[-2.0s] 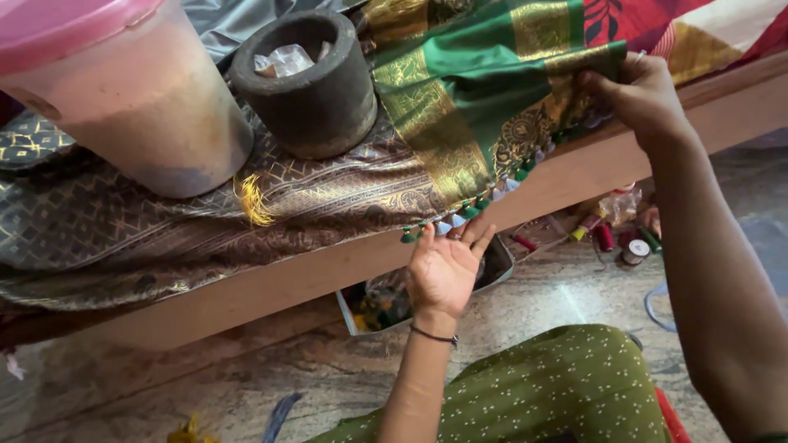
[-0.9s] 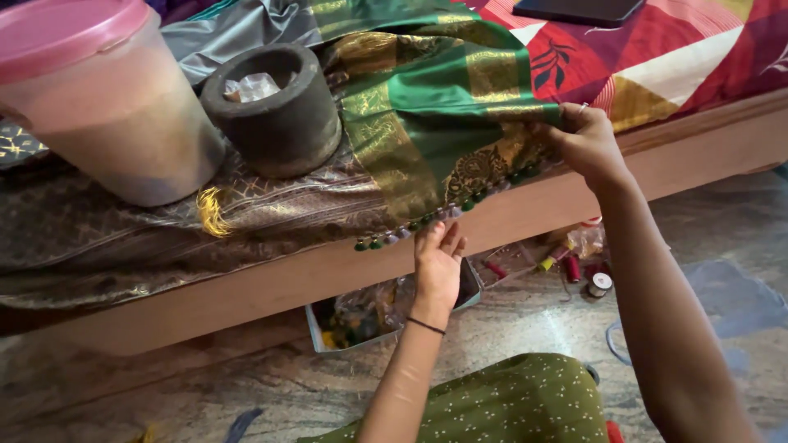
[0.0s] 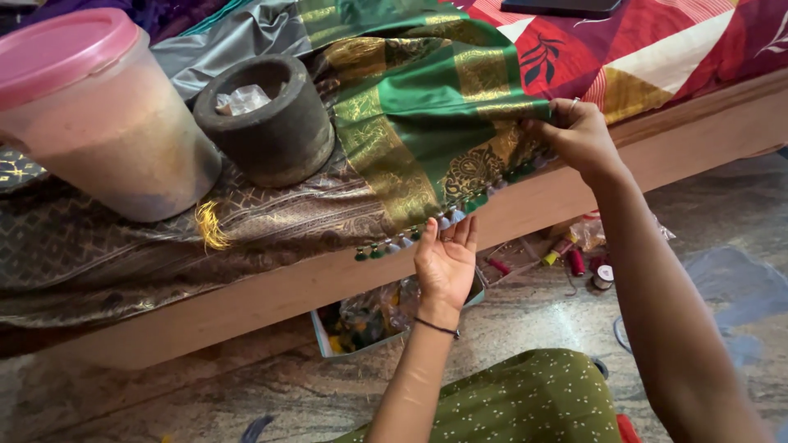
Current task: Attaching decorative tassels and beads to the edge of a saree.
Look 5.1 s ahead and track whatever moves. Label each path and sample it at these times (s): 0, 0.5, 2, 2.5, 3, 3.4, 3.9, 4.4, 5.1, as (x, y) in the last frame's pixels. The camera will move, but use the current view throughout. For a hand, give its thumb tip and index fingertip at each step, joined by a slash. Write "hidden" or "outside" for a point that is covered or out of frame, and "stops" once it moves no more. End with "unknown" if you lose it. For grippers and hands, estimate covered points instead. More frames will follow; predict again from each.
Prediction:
green and grey silk saree with gold border: (357, 182) (358, 184) (325, 185) (329, 186) (333, 189) (329, 188) (325, 189) (321, 192) (327, 190)
left hand: (433, 223)/(440, 222) (454, 219)/(461, 220) (340, 246)/(347, 252) (361, 248)/(367, 252) (347, 244)/(350, 244) (366, 246)/(370, 243) (311, 250)/(337, 241) (300, 248)/(322, 273) (359, 252)/(354, 249)
right hand: (528, 125)/(526, 116) (527, 125)/(523, 116) (515, 170)/(513, 163) (524, 161)/(524, 161) (526, 162)/(522, 159) (518, 169)/(514, 167) (521, 168)/(518, 168) (537, 169)/(532, 170) (539, 173)/(534, 177)

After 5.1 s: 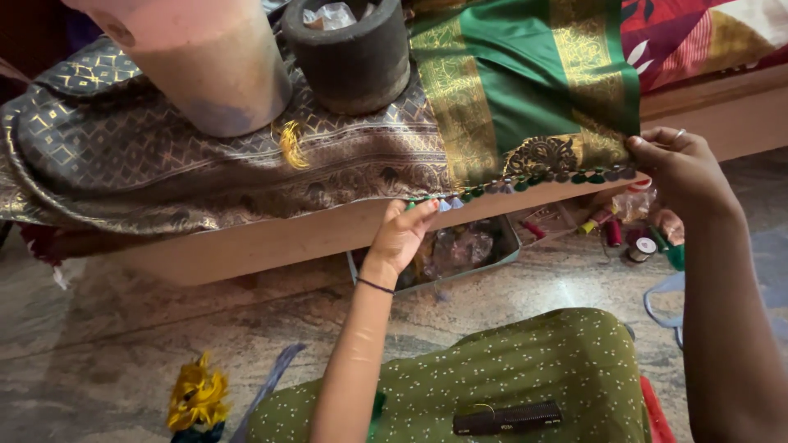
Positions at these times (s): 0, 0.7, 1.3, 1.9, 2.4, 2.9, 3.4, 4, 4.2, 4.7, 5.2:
dark brown comb: (507, 420) (507, 420) (507, 420) (507, 420) (507, 420) (483, 399) (498, 426) stops
black-handled scissors: hidden hidden outside (493, 437) (549, 434) outside stops
left hand: (428, 206)/(424, 202) (388, 194)/(416, 191) (384, 339)/(403, 316) outside outside outside outside outside outside outside outside
right hand: (632, 142)/(625, 146) (633, 141)/(623, 147) (533, 357)/(531, 352) outside/(486, 426) outside/(535, 419) (514, 395)/(507, 384) (513, 430)/(499, 410) (481, 383)/(476, 371) (488, 434)/(473, 416) (522, 251)/(525, 234) (614, 275)/(618, 265)

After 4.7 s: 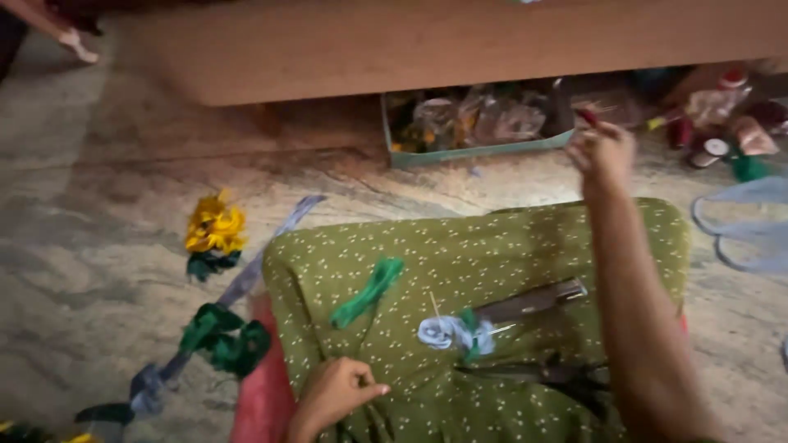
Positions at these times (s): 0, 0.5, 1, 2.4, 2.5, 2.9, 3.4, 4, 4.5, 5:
dark brown comb: (529, 302) (529, 302) (529, 302) (529, 302) (529, 302) (529, 302) (529, 302) (649, 267) (749, 238) (706, 284)
light blue thread bundle on a needle: (440, 331) (440, 331) (438, 314) (430, 273) (410, 263) (321, 274) (314, 292) (521, 228) (665, 222) (616, 262)
small green and blue thread bunch with needles: (475, 335) (475, 335) (475, 335) (470, 324) (467, 319) (466, 322) (384, 311) stops
left hand: (383, 389)/(363, 389) (364, 344)/(362, 342) (403, 350)/(397, 341) (395, 245)/(407, 239) (369, 240)/(382, 232) (261, 257)/(273, 247) (243, 269)/(252, 259) (547, 200)/(561, 200) (680, 204)/(690, 212) (612, 249)/(617, 260)
right hand: (581, 136)/(590, 117) (682, 176)/(690, 166) (435, 283)/(441, 279) (516, 330)/(507, 296) (514, 331)/(507, 316) (498, 334)/(498, 315) (464, 295)/(451, 278) (642, 304)/(625, 278) (722, 282)/(717, 278) (673, 314)/(670, 298)

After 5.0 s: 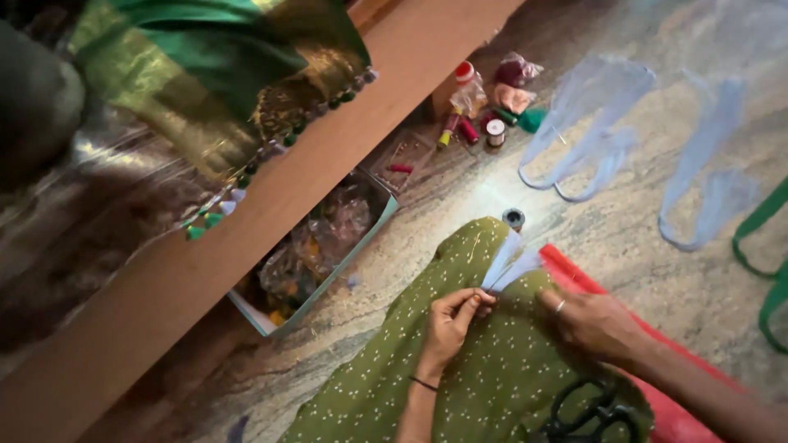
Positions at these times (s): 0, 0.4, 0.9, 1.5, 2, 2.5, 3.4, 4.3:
dark brown comb: (550, 281) (535, 253) (549, 256) (511, 252) outside hidden hidden hidden
light blue thread bundle on a needle: (505, 267) (500, 272) (500, 281) (467, 309) (310, 354) (272, 311) (235, 303) (232, 321)
left hand: (477, 298)/(488, 300) (478, 307)/(487, 305) (470, 315)/(476, 311) (427, 328)/(436, 321) (297, 342)/(303, 330) (185, 274)/(195, 274) (175, 281)/(181, 288) (166, 278)/(176, 289)
right hand: (561, 301)/(550, 287) (553, 267)/(549, 254) (565, 273)/(556, 265) (550, 270)/(543, 276) (313, 328)/(308, 316) (242, 283)/(237, 279) (215, 281)/(216, 280) (207, 286)/(203, 284)

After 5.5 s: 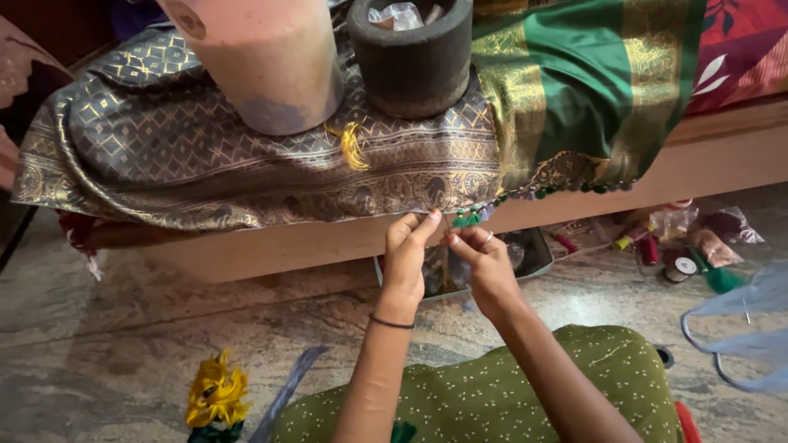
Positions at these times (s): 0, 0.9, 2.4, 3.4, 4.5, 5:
light blue thread bundle on a needle: (458, 268) (458, 272) (456, 267) (461, 255) (468, 228) (459, 185)
left hand: (435, 214)/(440, 224) (432, 216)/(439, 225) (433, 215)/(440, 223) (445, 219)/(449, 219) (456, 214)/(469, 214) (440, 216)/(463, 210)
right hand: (452, 240)/(447, 236) (450, 243)/(447, 239) (448, 244)/(445, 241) (467, 217)/(470, 207) (470, 175)/(468, 177) (489, 78)/(487, 80)

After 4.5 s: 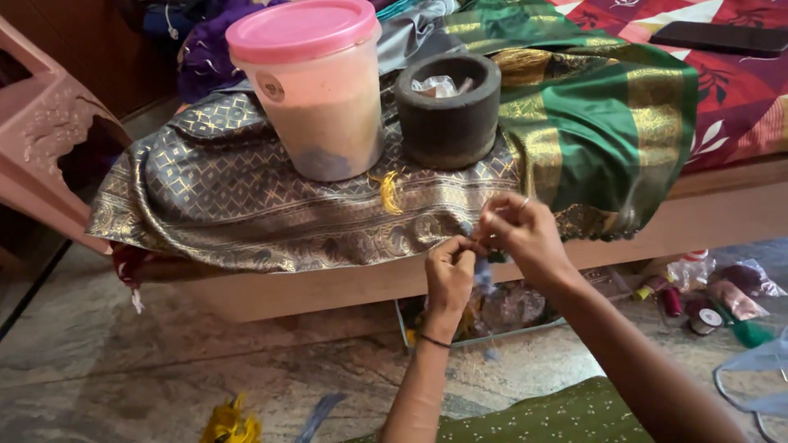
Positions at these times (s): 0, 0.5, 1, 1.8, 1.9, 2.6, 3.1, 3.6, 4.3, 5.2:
green and grey silk saree with gold border: (456, 191) (450, 192) (446, 191) (434, 196) (434, 194) (444, 193) (450, 191) stops
light blue thread bundle on a needle: (483, 265) (474, 225) (470, 212) (448, 274) (448, 274) (453, 284) (456, 291) (461, 287) stops
left hand: (471, 251)/(483, 251) (456, 252)/(477, 248) (462, 252)/(473, 245) (446, 261)/(429, 272) (443, 260)/(428, 273) (444, 269)/(445, 266) (464, 258)/(463, 261) (465, 255)/(471, 260) (459, 252)/(464, 262) (455, 248)/(457, 252)
right hand: (484, 215)/(482, 218) (499, 132)/(498, 134) (490, 122)/(492, 124) (453, 316)/(451, 325) (454, 283)/(450, 303) (458, 260)/(453, 273) (467, 276)/(465, 278) (468, 267)/(462, 274) (544, 442)/(550, 442) (529, 268)/(506, 259)

